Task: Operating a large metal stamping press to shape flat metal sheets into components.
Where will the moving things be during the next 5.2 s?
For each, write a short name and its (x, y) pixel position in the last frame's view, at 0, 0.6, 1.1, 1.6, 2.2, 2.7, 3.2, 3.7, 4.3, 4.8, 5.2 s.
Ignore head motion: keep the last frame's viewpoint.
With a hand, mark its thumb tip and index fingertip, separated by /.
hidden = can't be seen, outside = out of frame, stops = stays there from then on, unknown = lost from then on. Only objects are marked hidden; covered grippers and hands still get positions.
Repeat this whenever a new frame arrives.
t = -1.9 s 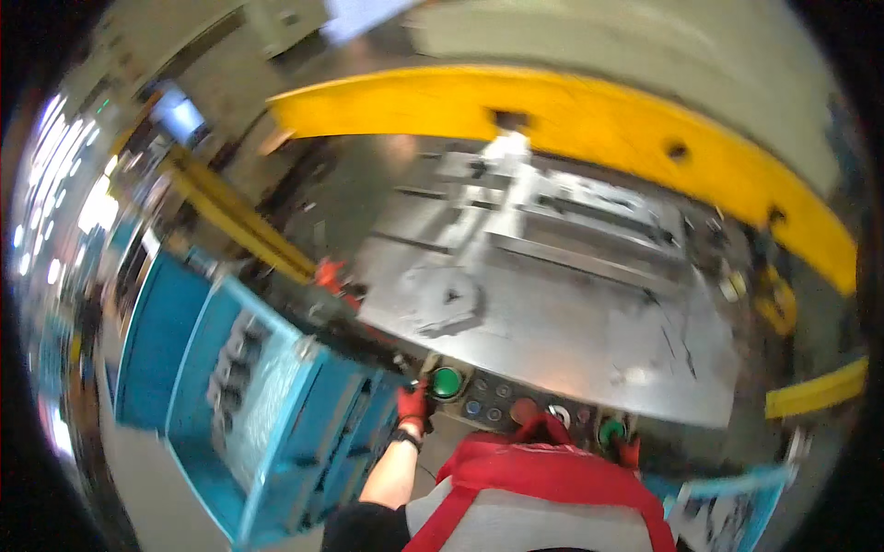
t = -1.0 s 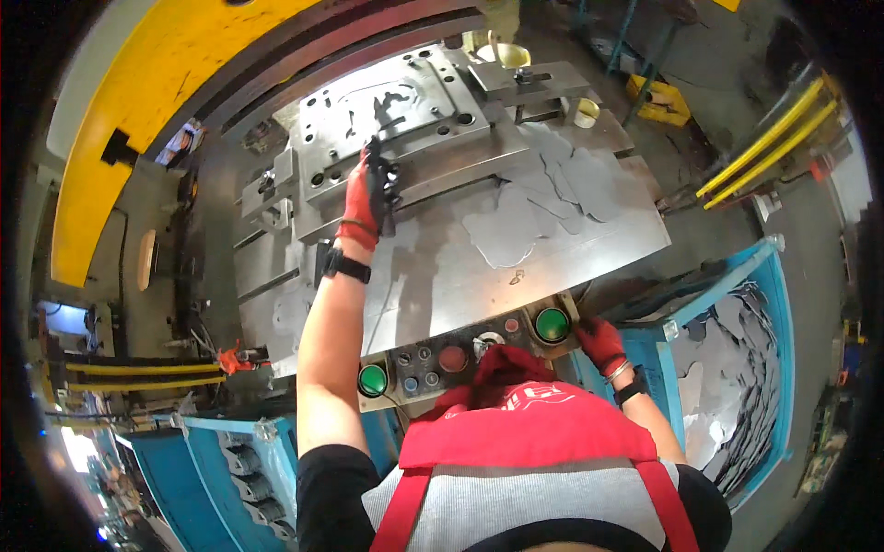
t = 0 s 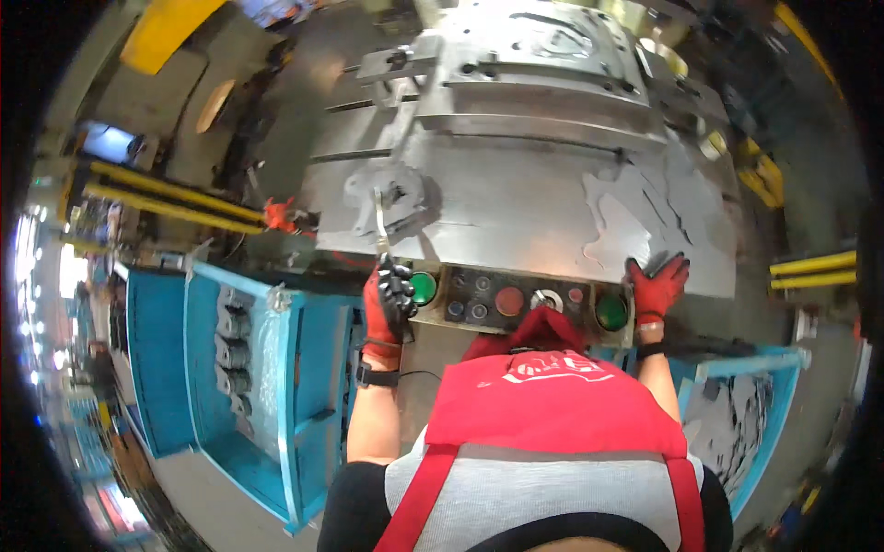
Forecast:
metal pliers: (383, 243) (372, 240) (368, 236) (340, 275) (375, 299) (382, 293) (383, 293) (319, 289) (532, 67) (449, 152) (379, 248)
flat metal plate: (617, 237) (633, 273) (613, 78) (547, 36) (541, 43) (541, 43) (541, 43) (541, 43) (538, 41) (476, 100) (385, 187)
flat metal plate: hidden (613, 203) (613, 203) (613, 203) (613, 203) (613, 203) (613, 203) (613, 203) (630, 239) (643, 268) (673, 247)
left hand: (379, 263)/(401, 275) (371, 254)/(396, 266) (365, 260)/(397, 271) (346, 297)/(371, 302) (391, 301)/(388, 299) (412, 293)/(392, 299) (415, 293)/(391, 297) (330, 300)/(355, 296) (526, 62)/(546, 93) (449, 173)/(477, 200) (379, 269)/(405, 281)
right hand: (632, 264)/(683, 254) (651, 294)/(660, 286) (657, 96)/(657, 90) (578, 41)/(584, 43) (659, 315)/(666, 310) (604, 319)/(625, 320) (604, 321)/(624, 320) (650, 276)/(656, 268) (629, 263)/(659, 247) (665, 296)/(663, 301) (704, 273)/(705, 269)

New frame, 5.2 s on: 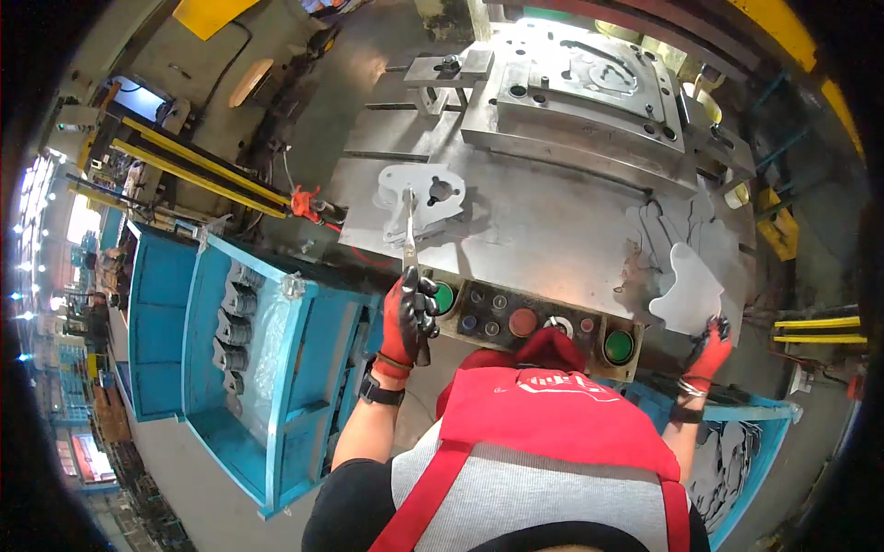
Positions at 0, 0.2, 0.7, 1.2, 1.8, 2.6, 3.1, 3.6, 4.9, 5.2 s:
metal pliers: (409, 251) (406, 256) (360, 255) (337, 282) (397, 299) (394, 295) (350, 316) (531, 151) (422, 254) (420, 249)
flat metal plate: (687, 291) (700, 245) (617, 83) (599, 72) (605, 71) (605, 71) (605, 71) (605, 71) (414, 196) (419, 202)
flat metal plate: hidden hidden hidden hidden (718, 260) (718, 260) (718, 260) (709, 300) (718, 249) (678, 157)
left hand: (406, 272)/(430, 288) (404, 275)/(418, 288) (364, 279)/(386, 289) (342, 295)/(361, 303) (414, 302)/(409, 303) (424, 304)/(407, 299) (370, 309)/(363, 298) (516, 174)/(537, 205) (422, 279)/(449, 291) (426, 272)/(441, 279)
right hand: (712, 321)/(714, 317) (733, 274)/(732, 264) (660, 86)/(662, 92) (642, 73)/(646, 74) (623, 358)/(629, 355) (609, 351)/(629, 348) (699, 306)/(702, 306) (671, 320)/(700, 305) (749, 273)/(751, 257) (722, 189)/(718, 172)

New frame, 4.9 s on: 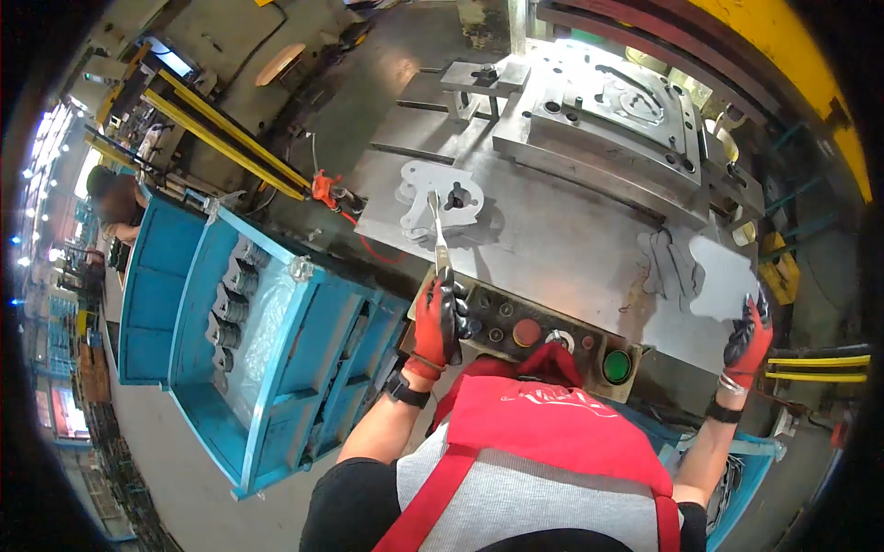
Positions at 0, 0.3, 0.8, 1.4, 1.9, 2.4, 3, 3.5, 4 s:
metal pliers: (441, 253) (438, 247) (386, 256) (374, 286) (406, 291) (404, 293) (373, 261) (610, 123) (568, 137)
flat metal plate: (722, 280) (694, 189) (630, 100) (627, 100) (627, 100) (627, 100) (627, 100) (623, 96) (600, 88)
left hand: (438, 276)/(461, 292) (441, 271)/(454, 279) (391, 282)/(409, 289) (387, 295)/(389, 297) (441, 300)/(413, 299) (435, 303)/(408, 302) (390, 287)/(401, 273) (603, 121)/(616, 145) (556, 149)/(567, 178)
right hand: (749, 306)/(752, 291) (732, 223)/(730, 207) (657, 99)/(667, 103) (694, 298)/(704, 286) (611, 372)/(624, 366) (613, 372)/(628, 364) (611, 374)/(622, 368) (611, 376)/(626, 370) (691, 302)/(711, 297)

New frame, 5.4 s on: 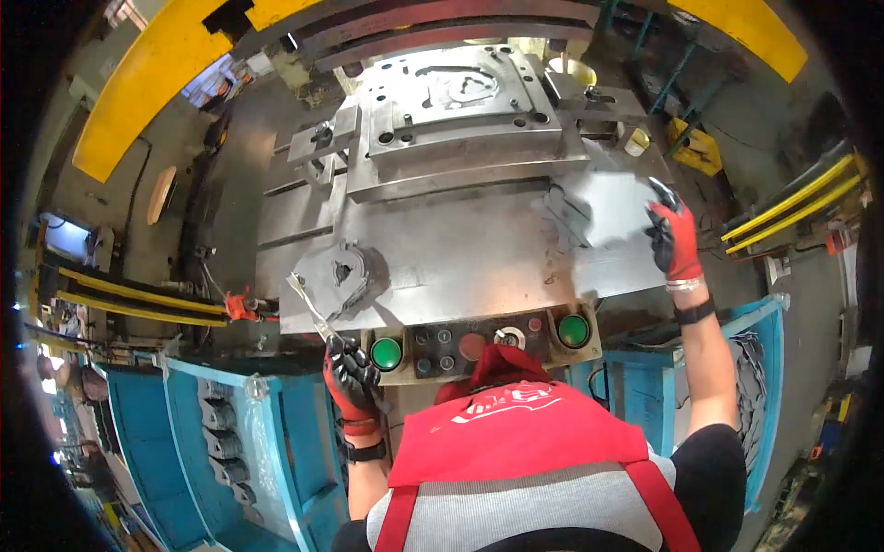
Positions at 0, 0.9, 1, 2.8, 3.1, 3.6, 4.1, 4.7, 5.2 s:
metal pliers: (322, 327) (296, 365) (296, 367) (359, 356) (290, 362) (445, 118) (397, 172) (340, 333) (329, 330)
flat metal plate: (616, 208) (459, 86) (455, 87) (455, 87) (455, 87) (458, 88) (418, 102) (331, 275) (330, 278)
flat metal plate: hidden hidden hidden hidden hidden hidden (635, 215) (640, 241) (638, 248)
left hand: (331, 342)/(348, 348) (307, 377)/(324, 374) (308, 379)/(325, 376) (382, 354)/(368, 365) (314, 377)/(329, 360) (434, 124)/(458, 148) (383, 194)/(414, 216) (342, 353)/(369, 359) (337, 348)/(355, 355)
right hand: (652, 204)/(649, 180) (490, 71)/(497, 55) (496, 86)/(500, 67) (560, 297)/(577, 275) (568, 333)/(596, 311) (579, 345)/(591, 331) (609, 220)/(622, 201) (639, 266)/(673, 265) (642, 258)/(664, 279)

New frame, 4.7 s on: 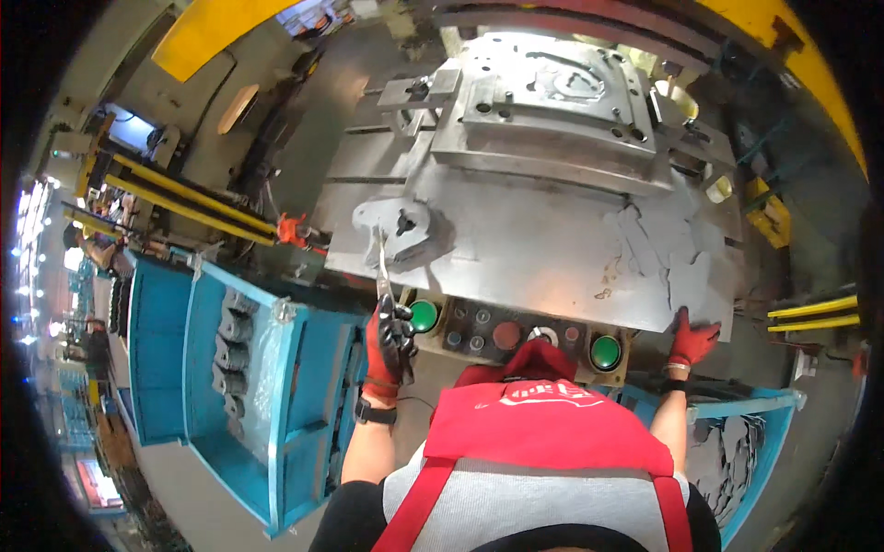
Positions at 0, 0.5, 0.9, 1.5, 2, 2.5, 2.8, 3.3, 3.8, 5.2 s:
metal pliers: (384, 283) (374, 278) (387, 281) (370, 284) (345, 306) (355, 307) (346, 315) (351, 330) (369, 325) (392, 315)
flat metal plate: (695, 287) (690, 293) (705, 325) (625, 123) (573, 75) (567, 77) (561, 74) (560, 79) (553, 75) (553, 75)
left hand: (381, 303)/(404, 317) (377, 297)/(392, 308) (385, 305)/(408, 315) (370, 305)/(393, 313) (348, 331)/(371, 338) (359, 331)/(383, 335) (354, 330)/(371, 330) (354, 336)/(372, 341) (382, 330)/(382, 330) (424, 319)/(390, 322)
right hand: (685, 311)/(717, 322) (690, 304)/(703, 332) (711, 339)/(718, 338) (669, 127)/(666, 120) (589, 67)/(599, 68) (592, 72)/(600, 71) (587, 137)/(593, 111) (557, 107)/(575, 87) (631, 248)/(638, 225) (602, 348)/(632, 342)

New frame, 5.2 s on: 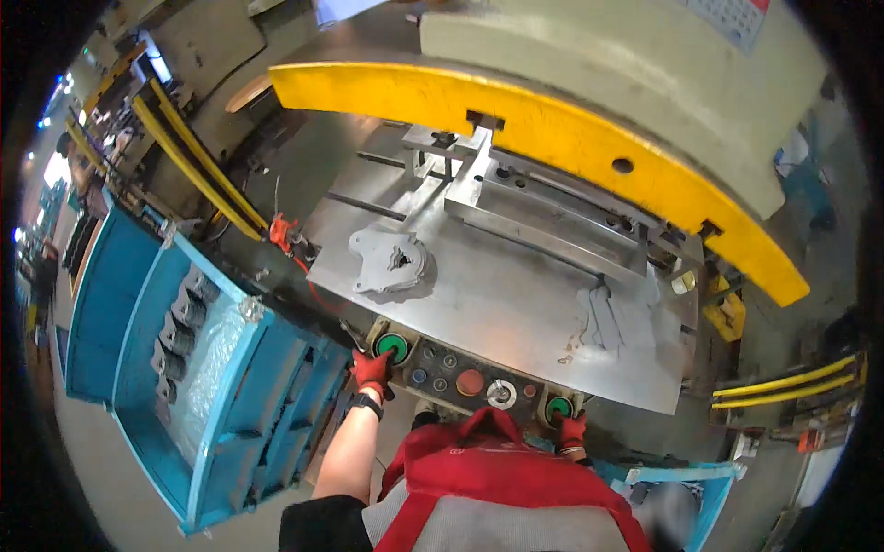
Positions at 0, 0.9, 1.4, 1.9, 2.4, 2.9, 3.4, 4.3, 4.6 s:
metal pliers: (358, 342) (512, 235) (577, 180) (418, 289) (374, 296) (384, 298) (393, 301) (398, 299) (391, 310)
flat metal plate: (578, 162) (578, 162) (585, 165) (452, 221) (385, 247) stops
flat metal plate: hidden hidden hidden (638, 312) (634, 304) (630, 348) (639, 357) (660, 343) (621, 208)
left hand: (390, 353)/(353, 348) (496, 255)/(513, 289) (568, 185)/(573, 214) (414, 319)/(422, 319) (368, 320)/(378, 330) (375, 315)/(390, 329) (382, 322)/(398, 339) (387, 323)/(403, 341) (380, 333)/(398, 351)
right hand: (552, 411)/(580, 410) (555, 416)/(578, 407) (554, 418)/(570, 409) (608, 393)/(613, 386) (616, 312)/(639, 297) (614, 362)/(631, 367) (635, 369)/(658, 406) (678, 372)/(683, 366) (656, 223)/(656, 216)

